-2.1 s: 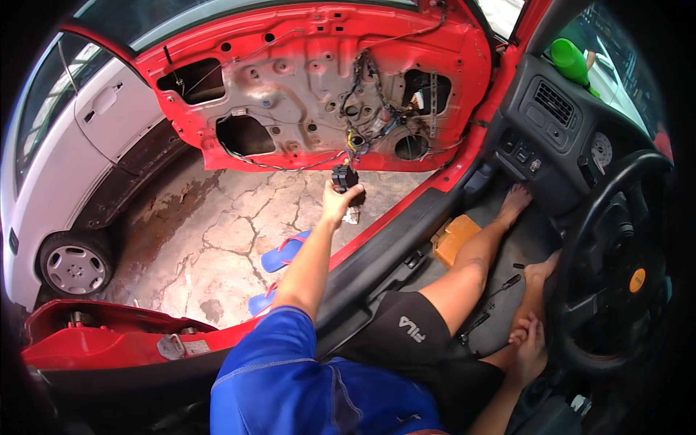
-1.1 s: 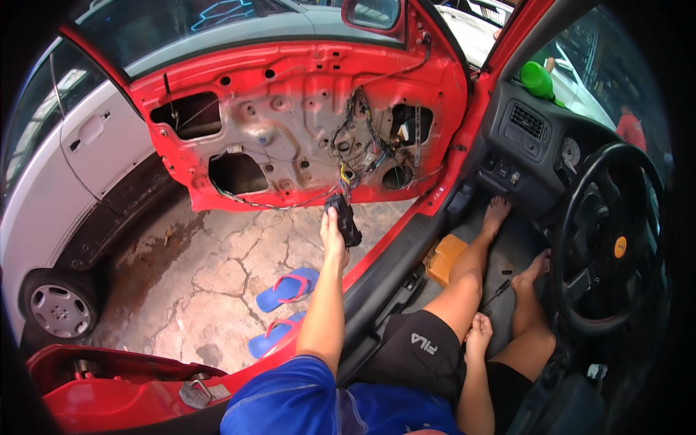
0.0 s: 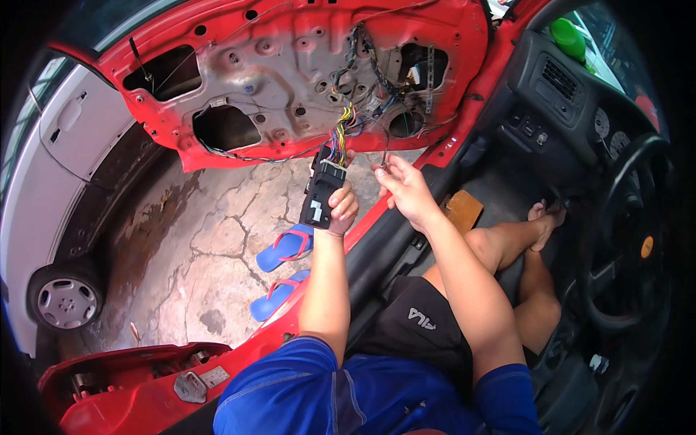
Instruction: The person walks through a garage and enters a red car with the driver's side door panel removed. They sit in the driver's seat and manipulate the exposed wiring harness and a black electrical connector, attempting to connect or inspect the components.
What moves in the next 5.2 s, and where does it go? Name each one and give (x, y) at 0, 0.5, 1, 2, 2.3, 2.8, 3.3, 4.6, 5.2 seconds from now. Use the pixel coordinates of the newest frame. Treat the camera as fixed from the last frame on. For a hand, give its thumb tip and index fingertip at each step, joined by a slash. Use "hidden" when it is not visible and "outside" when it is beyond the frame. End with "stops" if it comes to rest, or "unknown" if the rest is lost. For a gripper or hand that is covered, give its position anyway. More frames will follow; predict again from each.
black power window switch panel: (323, 190) (340, 194) (339, 173) (338, 164) (341, 165) (335, 164) (330, 162) (292, 156) (303, 149)
black wire with small brown plug: (380, 166) (369, 180) (364, 187) (362, 183) (360, 180) hidden hidden (322, 179) (307, 175)
left hand: (310, 168)/(350, 151) (317, 172)/(359, 168) (291, 154)/(349, 140) (295, 143)/(343, 143) (297, 143)/(350, 139) (295, 146)/(345, 142) (330, 182)/(312, 156) (264, 184)/(289, 162) (271, 178)/(297, 160)
right hand: (378, 170)/(376, 162) (369, 177)/(363, 178) (367, 185)/(364, 182) (363, 174)/(364, 179) (364, 177)/(363, 172) (371, 163)/(373, 140) (350, 158)/(353, 148) (341, 160)/(325, 149) (313, 171)/(313, 160)

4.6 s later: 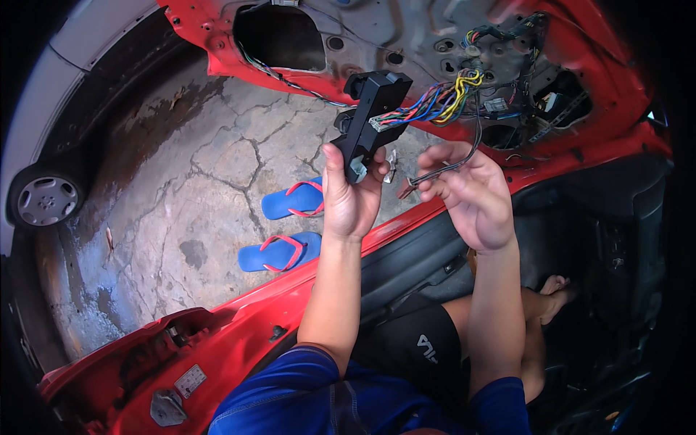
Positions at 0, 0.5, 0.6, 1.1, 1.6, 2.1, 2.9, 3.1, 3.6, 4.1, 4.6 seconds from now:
black power window switch panel: (370, 122) (398, 127) (401, 127) (409, 132) (408, 130) (412, 132) (417, 126) (466, 168) (489, 200) (480, 196) (487, 195)
black wire with small brown plug: (409, 187) (390, 169) (391, 171) (394, 179) (402, 173) (406, 175) hidden hidden hidden hidden hidden
left hand: (315, 147)/(360, 126) (334, 153)/(377, 133) (346, 155)/(368, 126) (357, 162)/(374, 134) (363, 154)/(408, 152) (369, 160)/(412, 156) (424, 176)/(387, 145) (465, 207)/(420, 171) (475, 227)/(470, 196) (473, 219)/(465, 207) (464, 219)/(463, 196)
right hand: (449, 177)/(430, 145) (402, 170)/(406, 151) (404, 169)/(409, 151) (399, 191)/(399, 165) (403, 200)/(419, 167) (411, 205)/(418, 171) (442, 199)/(460, 147) (484, 187)/(484, 144) (509, 177)/(512, 159) (508, 186)/(512, 156) (480, 222)/(541, 159)

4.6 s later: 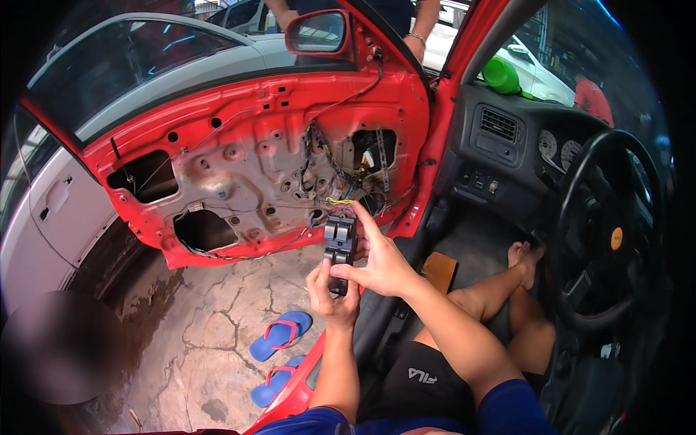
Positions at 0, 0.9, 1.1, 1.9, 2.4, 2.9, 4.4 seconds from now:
black power window switch panel: (339, 250) (344, 262) (343, 259) (317, 230) (309, 236) (343, 238) (225, 253)
left hand: (347, 273)/(327, 261) (326, 248)/(337, 235) (326, 245)/(339, 236) (304, 249)/(299, 225) (304, 246)/(297, 222) (341, 258)/(338, 238) (225, 263)/(232, 242)
right hand: (337, 266)/(356, 205) (338, 259)/(340, 229) (340, 281)/(346, 213) (328, 237)/(337, 218) (315, 244)/(323, 218) (330, 253)/(338, 220) (428, 275)/(431, 247)

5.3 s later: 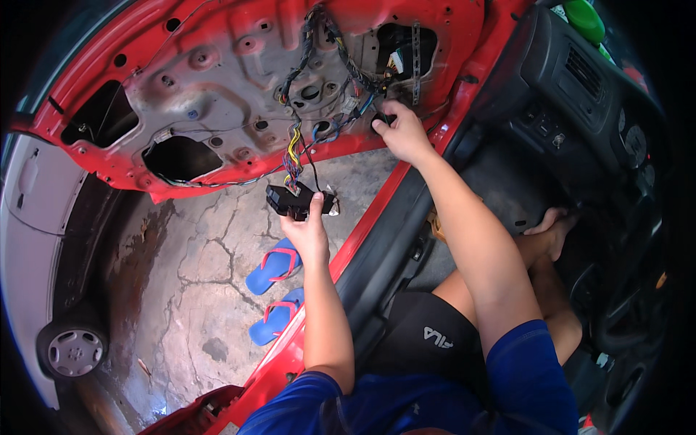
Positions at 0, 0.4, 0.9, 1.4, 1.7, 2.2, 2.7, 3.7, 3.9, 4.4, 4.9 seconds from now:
black power window switch panel: (298, 201) (302, 200) (307, 190) (306, 156) stops
green circuit module with white connector: (397, 62) (397, 62) (397, 62) (397, 62) (397, 62) (398, 50) (398, 48) (391, 50) (412, 76) (418, 117) (383, 127)
left hand: (315, 195)/(297, 193) (321, 194)/(305, 191) (320, 192)/(304, 188) (326, 177)/(313, 169) (386, 94)/(374, 80) (388, 70)/(376, 61) (388, 65)/(378, 60) (379, 64)/(369, 67) (389, 84)/(380, 79) (385, 108)/(386, 103) (371, 119)/(368, 106)
right hand: (374, 123)/(381, 111) (381, 96)/(384, 79) (412, 62)/(426, 45) (408, 72)/(419, 64) (405, 149)/(404, 146) (450, 205)/(448, 204) (445, 214)/(445, 214) (441, 221)/(443, 222) stops

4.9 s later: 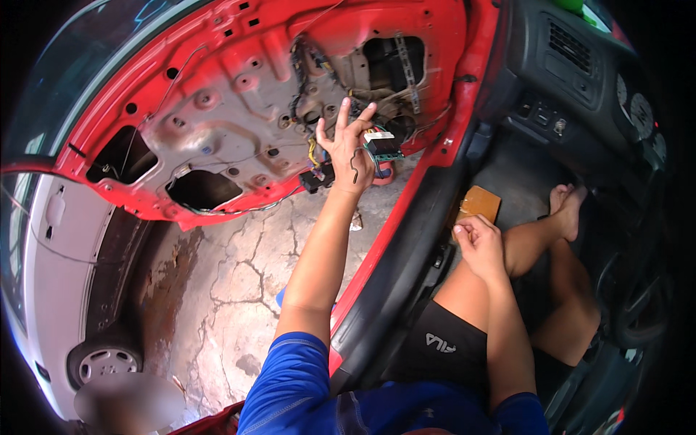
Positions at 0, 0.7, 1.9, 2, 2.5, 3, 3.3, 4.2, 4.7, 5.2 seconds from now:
green circuit module with white connector: (381, 144) (369, 159) (395, 66) (390, 64) (388, 67) (392, 84) (396, 67) (385, 65) (381, 67) (386, 63)
left hand: (370, 136)/(368, 124) (370, 142)/(361, 131) (389, 81)/(379, 82) (381, 79)/(370, 79) (387, 83)/(377, 80) (386, 91)/(377, 89) (390, 87)/(379, 82) (383, 78)/(376, 75) (378, 83)/(375, 74) (380, 77)/(374, 70)

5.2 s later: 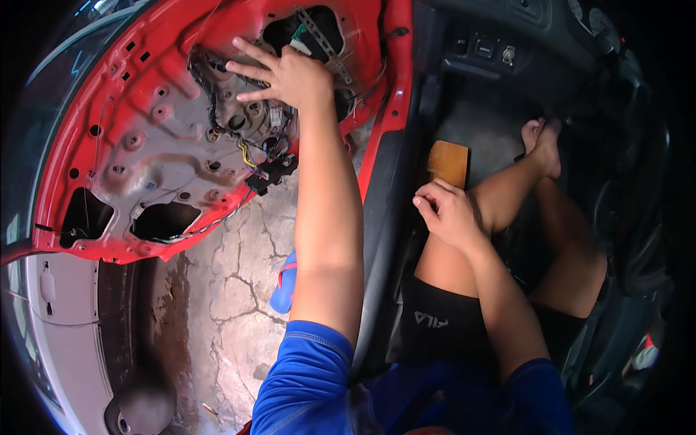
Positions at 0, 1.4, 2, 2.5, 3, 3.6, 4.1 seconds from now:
thin green wire: hidden (322, 111) (322, 111) (329, 111) (335, 112) (335, 109) (336, 115)
left hand: (300, 56)/(294, 51) (279, 130)/(270, 130) (340, 152)/(323, 133) (351, 155)/(324, 134) (360, 117)/(348, 111) (366, 105)/(365, 102) (359, 129)/(365, 128)

